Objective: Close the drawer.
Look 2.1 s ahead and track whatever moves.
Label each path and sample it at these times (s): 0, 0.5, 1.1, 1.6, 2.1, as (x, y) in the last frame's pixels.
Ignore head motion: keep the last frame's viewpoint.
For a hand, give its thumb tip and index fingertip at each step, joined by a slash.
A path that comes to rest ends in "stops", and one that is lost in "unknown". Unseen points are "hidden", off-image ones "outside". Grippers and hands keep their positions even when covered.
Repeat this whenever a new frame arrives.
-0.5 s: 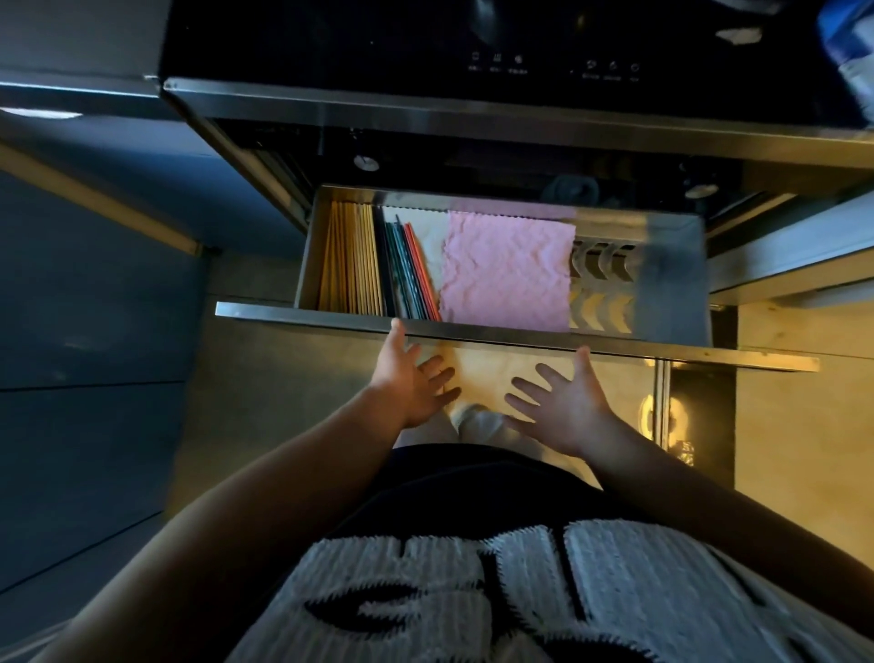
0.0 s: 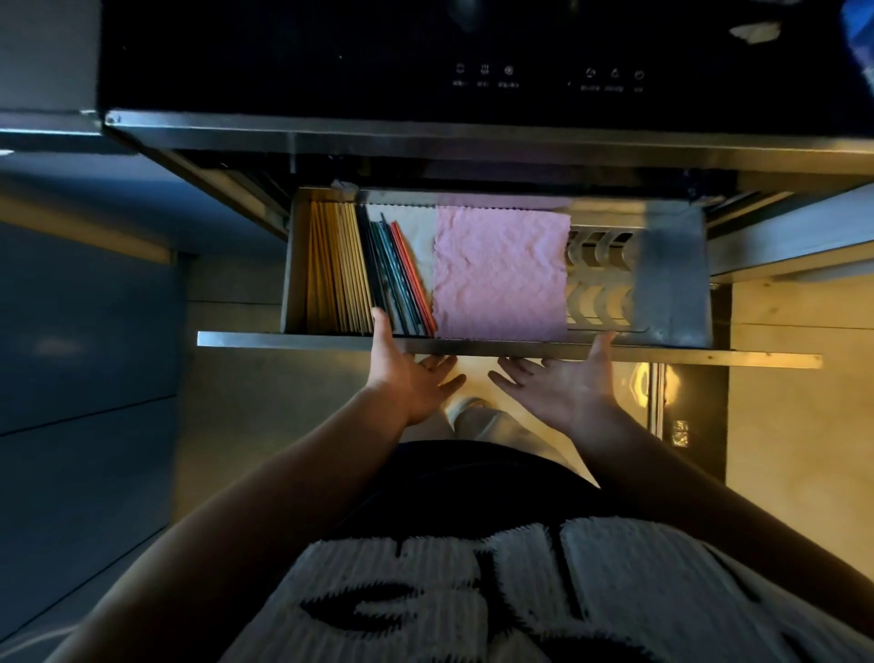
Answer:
steel kitchen drawer: (505, 295) (499, 229) (499, 195) (498, 179) (495, 182)
left hand: (381, 302)/(435, 335) (393, 210)/(436, 261) (406, 156)/(430, 197) (402, 153)/(424, 179) (405, 156)/(429, 176)
right hand: (606, 323)/(532, 346) (596, 237)/(540, 262) (589, 156)/(546, 202) (583, 160)/(537, 182) (579, 171)/(524, 177)

